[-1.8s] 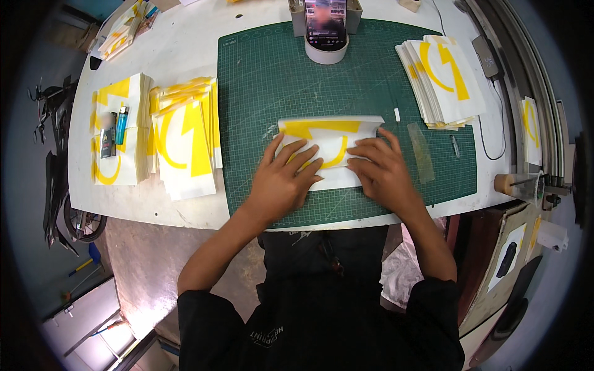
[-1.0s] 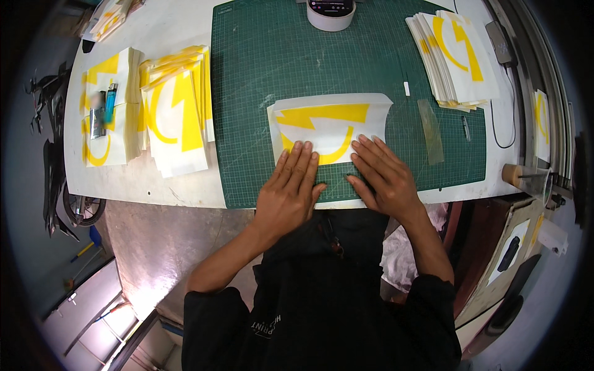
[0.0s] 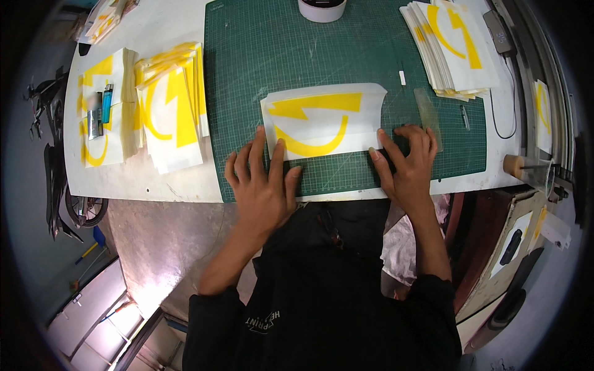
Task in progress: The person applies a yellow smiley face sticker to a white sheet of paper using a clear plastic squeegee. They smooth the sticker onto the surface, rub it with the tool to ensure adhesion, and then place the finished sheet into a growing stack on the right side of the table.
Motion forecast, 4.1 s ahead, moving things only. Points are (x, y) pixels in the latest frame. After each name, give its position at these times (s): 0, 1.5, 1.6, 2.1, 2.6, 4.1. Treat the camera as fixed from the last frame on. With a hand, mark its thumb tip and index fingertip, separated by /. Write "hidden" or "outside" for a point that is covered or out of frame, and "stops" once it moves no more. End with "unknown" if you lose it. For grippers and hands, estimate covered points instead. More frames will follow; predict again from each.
white paper bag with yellow logo: (323, 122) (322, 131) (325, 130) (325, 124) (333, 132) (346, 138)
clear plastic squeegee strip: (428, 119) (428, 119) (428, 119) (428, 117) (344, 144) (377, 149)
left hand: (295, 169)/(284, 139) (324, 155)/(298, 109) (322, 156)/(297, 110) (327, 151)/(296, 106) (315, 167)/(292, 113) (339, 124)/(347, 103)
right hand: (374, 154)/(383, 134) (321, 119)/(322, 96) (300, 152)/(302, 110) (417, 123)/(439, 109) (354, 162)/(359, 146) (375, 170)/(375, 159)

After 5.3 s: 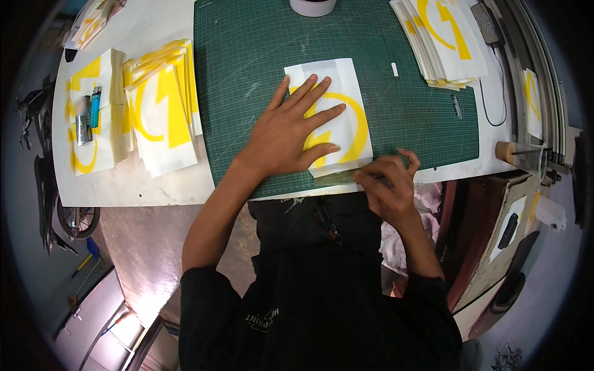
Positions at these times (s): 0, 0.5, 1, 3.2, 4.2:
white paper bag with yellow logo: (329, 117) (327, 111) (318, 109) (160, 126) (160, 126)
white paper bag with yellow logo: (448, 31) (448, 31) (448, 31) (451, 39) (339, 128)
clear plastic squeegee strip: (345, 178) (338, 154) (425, 117) (430, 116) (430, 116)
left hand: (337, 150)/(342, 109) (337, 163)/(343, 109) (329, 148)/(326, 104) (290, 153)/(284, 126) (288, 108)/(295, 111)
right hand: (364, 184)/(357, 175) (342, 161)/(340, 144) (428, 129)/(441, 115) (445, 84)/(450, 78) (369, 187)/(367, 172)

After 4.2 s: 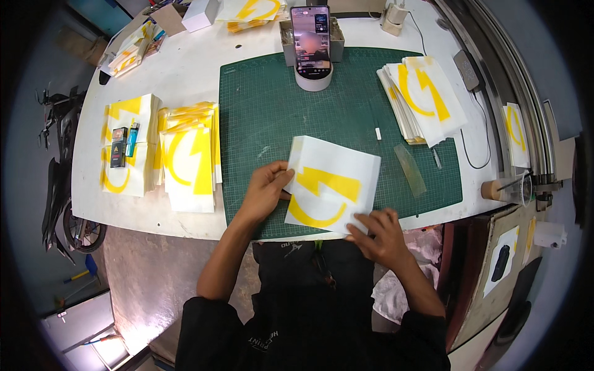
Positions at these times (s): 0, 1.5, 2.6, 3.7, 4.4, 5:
white paper bag with yellow logo: (331, 185) (328, 205) (314, 153) (310, 155) (307, 162) (307, 167)
left hand: (292, 168)/(298, 170) (277, 212)/(271, 193) (262, 156)/(290, 145) (306, 197)/(308, 180) (303, 205)/(305, 190) (296, 224)/(291, 193)
right hand: (358, 234)/(355, 221) (374, 225)/(341, 196) (343, 192)/(369, 143) (356, 183)/(371, 155) (334, 204)/(333, 193) (315, 221)/(319, 204)

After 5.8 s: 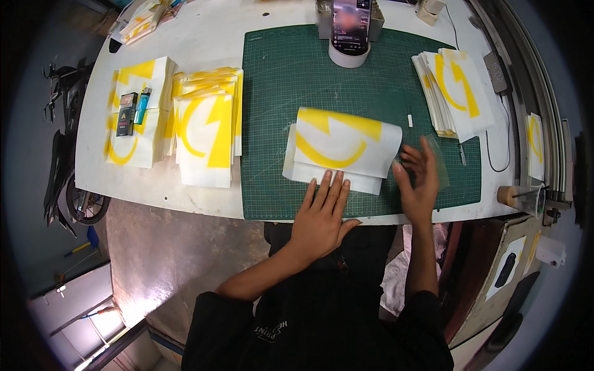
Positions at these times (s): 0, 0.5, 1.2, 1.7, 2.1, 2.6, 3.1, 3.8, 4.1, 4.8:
white paper bag with yellow logo: (343, 150) (340, 155) (339, 155) (340, 155) (340, 155) (341, 153) (345, 159) (342, 174) stops
left hand: (356, 222)/(345, 182) (328, 192)/(339, 174) (313, 198)/(323, 150) (309, 200)/(315, 128) (309, 203)/(309, 122) (310, 200)/(311, 124) (324, 184)/(328, 172) (325, 217)/(327, 200) (325, 219)/(327, 201) (326, 215)/(329, 192)
right hand: (396, 169)/(414, 139) (384, 123)/(391, 105) (368, 206)/(361, 158) (371, 206)/(360, 133) (342, 208)/(317, 130) (382, 178)/(394, 127) (365, 185)/(356, 172) (353, 216)/(354, 202) (353, 217)/(354, 203) (341, 215)/(343, 194)

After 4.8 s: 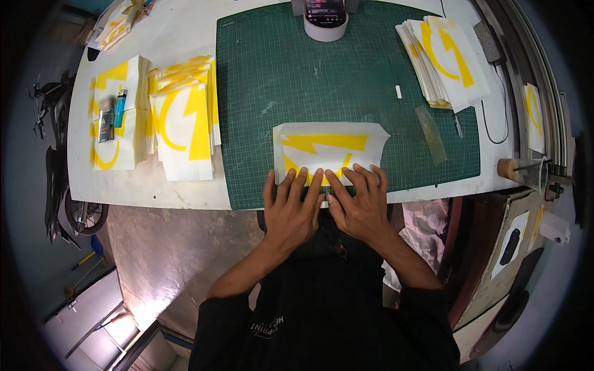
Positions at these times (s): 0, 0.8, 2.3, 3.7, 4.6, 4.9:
white paper bag with yellow logo: (329, 154) (326, 156) (327, 159) (339, 144) (326, 134) (327, 134)
clear plastic squeegee strip: (431, 134) (431, 134) (431, 132) (378, 117) (332, 214) (335, 190)
left hand: (316, 197)/(317, 172) (358, 213)/(347, 172) (302, 186)/(295, 145) (328, 187)/(307, 148) (313, 154)/(315, 128) (320, 157)/(326, 129)
right hand: (333, 197)/(332, 174) (339, 142)/(341, 134) (427, 151)/(445, 136) (384, 136)/(392, 122) (351, 226)/(347, 220) (356, 195)/(352, 189)

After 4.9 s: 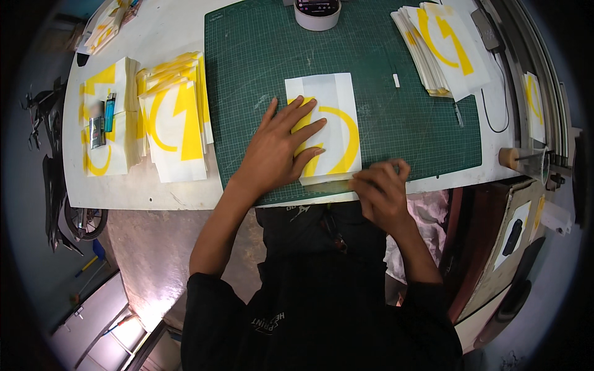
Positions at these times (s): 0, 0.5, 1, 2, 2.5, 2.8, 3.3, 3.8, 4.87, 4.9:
white paper bag with yellow logo: (324, 127) (323, 125) (315, 161) (179, 130) (180, 132) (180, 129) hidden hidden hidden hidden
clear plastic squeegee strip: (334, 185) (356, 154) (418, 120) stops
stack of folded white and yellow paper bags: (175, 114) (175, 114) (175, 114) (175, 114) (176, 117) (177, 113) (278, 103) (343, 143) (332, 153) (334, 155)
left hand: (317, 151)/(323, 122) (321, 180)/(325, 124) (310, 179)/(306, 151) (181, 145)/(157, 140) (166, 157)/(156, 154) (169, 157)/(159, 153) (264, 166)/(235, 113) (329, 180)/(267, 84) (307, 182)/(276, 137) (307, 182)/(277, 137)
right hand: (356, 189)/(351, 183) (373, 163)/(376, 146) (353, 174)/(368, 166) (233, 149)/(248, 119) (179, 111)/(189, 113) (180, 110)/(194, 105) (308, 148)/(313, 107) (356, 145)/(367, 75) (335, 186)/(360, 127) (336, 186)/(359, 127)

